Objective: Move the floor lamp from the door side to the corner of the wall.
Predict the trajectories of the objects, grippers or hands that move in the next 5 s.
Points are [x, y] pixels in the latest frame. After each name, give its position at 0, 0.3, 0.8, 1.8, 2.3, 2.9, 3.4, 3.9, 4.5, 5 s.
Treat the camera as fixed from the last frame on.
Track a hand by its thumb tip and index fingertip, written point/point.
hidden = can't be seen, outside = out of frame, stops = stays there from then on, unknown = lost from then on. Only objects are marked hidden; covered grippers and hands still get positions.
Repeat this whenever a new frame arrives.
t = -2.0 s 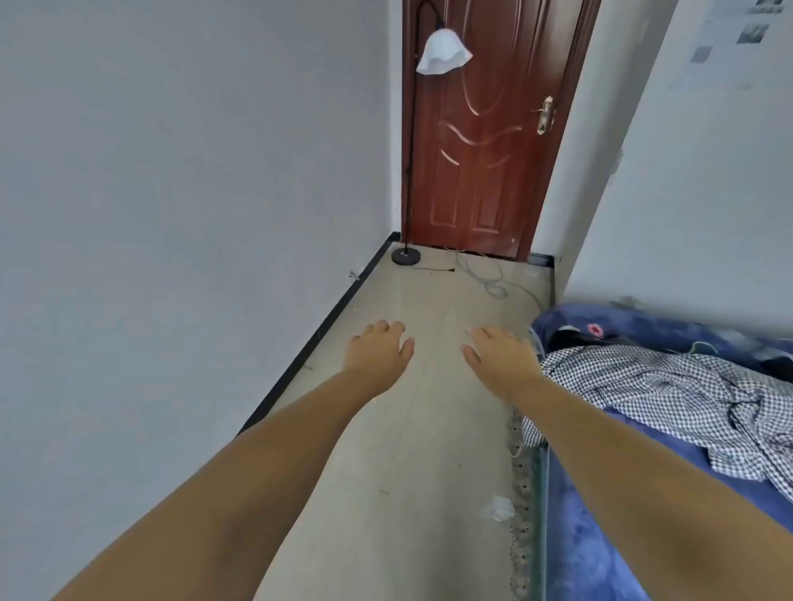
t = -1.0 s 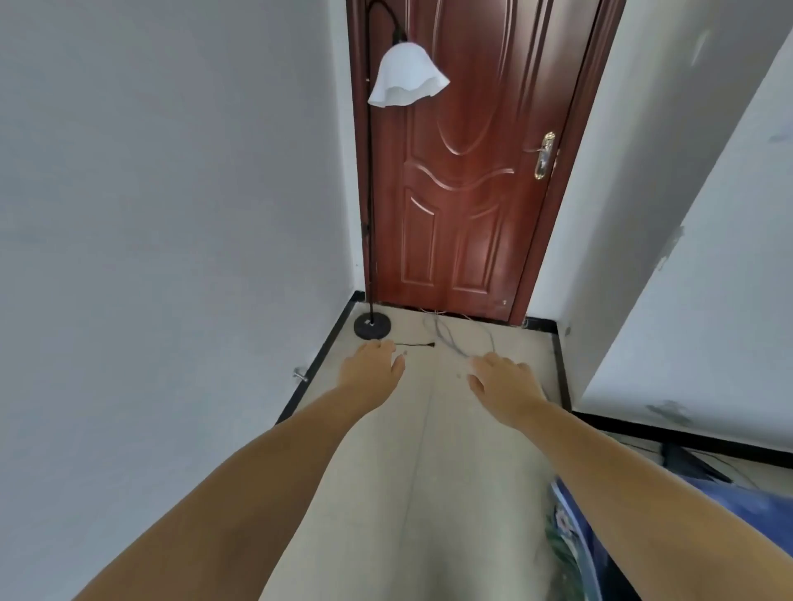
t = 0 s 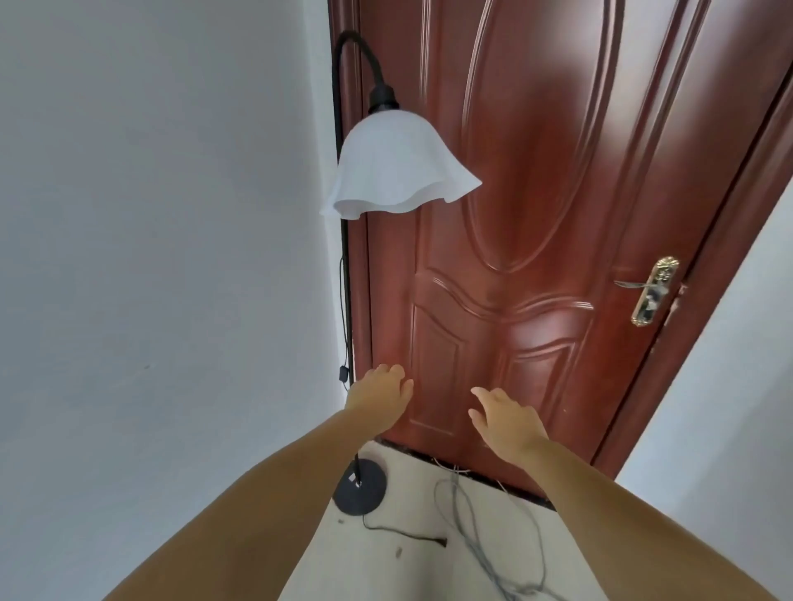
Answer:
black floor lamp with white shade: [347, 297] [347, 297] [347, 297] [312, 397] [291, 420] [186, 440] outside hidden hidden hidden
black power cord with inline switch: [390, 529] [390, 529] [390, 529] [360, 510] [377, 518] [310, 524] outside outside hidden hidden
left hand: [408, 376]/[400, 383] [409, 326]/[405, 334] [403, 314]/[394, 320] [344, 370]/[347, 372] [318, 373]/[325, 376] [253, 370]/[269, 374] outside unknown
right hand: [472, 407]/[473, 387] [458, 348]/[458, 335] [431, 326]/[428, 322] [348, 422]/[350, 425] [346, 432]/[338, 434] [312, 444]/[306, 453] outside unknown

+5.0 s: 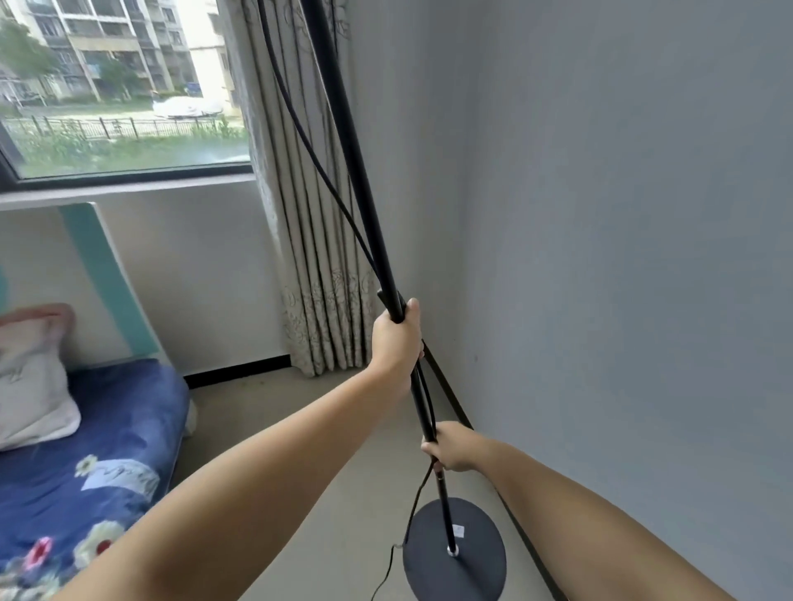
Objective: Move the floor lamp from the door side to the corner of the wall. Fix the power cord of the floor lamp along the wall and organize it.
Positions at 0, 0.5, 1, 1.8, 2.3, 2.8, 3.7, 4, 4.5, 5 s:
black floor lamp with white shade: [390, 295] [354, 233] [365, 211] [384, 261] [397, 275] [407, 276] [392, 273] [395, 268] stops
black power cord with inline switch: [419, 493] [377, 321] [376, 254] [383, 298] [393, 309] [395, 317] [396, 325] [402, 317] [426, 313] [432, 312]
left hand: [413, 307]/[413, 323] [366, 234]/[366, 242] [371, 210]/[372, 215] [386, 260]/[386, 262] [398, 277]/[399, 278] [403, 284]/[398, 293] [396, 279]/[390, 288] [400, 280]/[396, 289] [396, 301]/[384, 311] [433, 298]/[434, 303]
right hand: [424, 446]/[429, 453] [381, 324]/[382, 323] [374, 279]/[374, 276] [383, 315]/[384, 313] [388, 319]/[390, 325] [386, 340]/[393, 341] [393, 331]/[390, 332] [402, 319]/[397, 320] [424, 318]/[418, 320] [432, 325]/[429, 322]

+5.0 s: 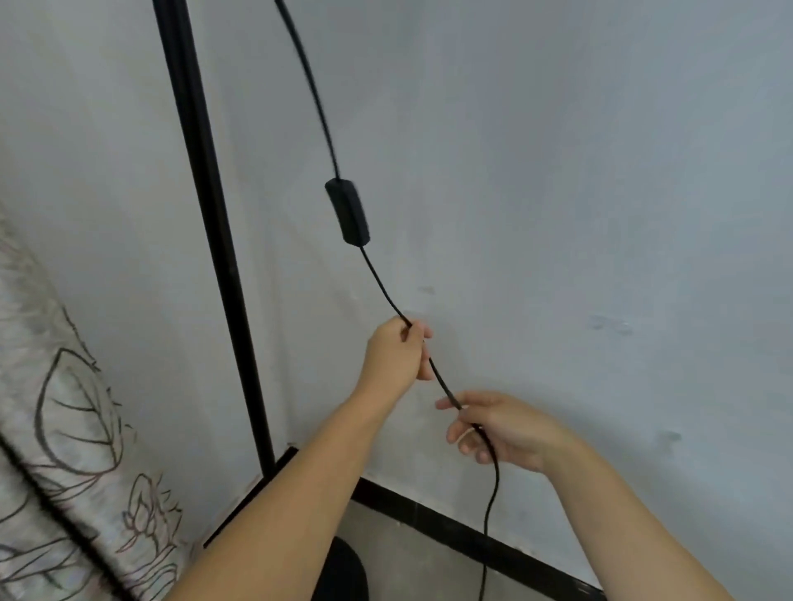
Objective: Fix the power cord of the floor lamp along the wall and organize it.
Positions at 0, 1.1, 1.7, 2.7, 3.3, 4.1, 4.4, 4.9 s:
black power cord with inline switch: [436, 372] [428, 319] [435, 332] [518, 311] [563, 310] [566, 308] [570, 306] [572, 306]
left hand: [416, 325]/[430, 337] [418, 302]/[417, 331] [420, 306]/[419, 342] [424, 314]/[437, 326] [547, 368]/[547, 389] [669, 402]/[651, 433] [667, 402]/[643, 431] [655, 407]/[648, 436]
right hand: [456, 414]/[434, 408] [442, 315]/[447, 337] [449, 341]/[442, 368] [630, 327]/[617, 344] [661, 422]/[637, 427] [652, 456]/[626, 465] [643, 456]/[612, 452] [649, 462]/[618, 458]

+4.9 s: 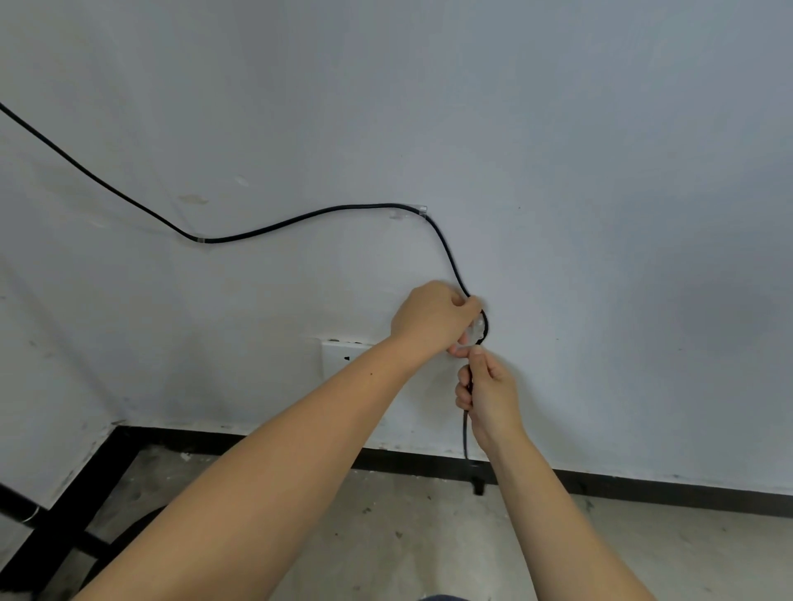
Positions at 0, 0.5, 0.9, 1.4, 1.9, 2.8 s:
black power cord with inline switch: [390, 206] [391, 205] [389, 202] [413, 198] [432, 186] [441, 175]
left hand: [471, 300]/[468, 329] [465, 303]/[468, 328] [403, 331]/[416, 342] [322, 433]/[324, 452] [349, 406]/[346, 427] [372, 423]/[358, 444]
right hand: [473, 352]/[448, 355] [466, 347]/[445, 361] [417, 366]/[399, 382] [405, 394]/[390, 402] [419, 403]/[416, 411] [407, 418]/[402, 434]

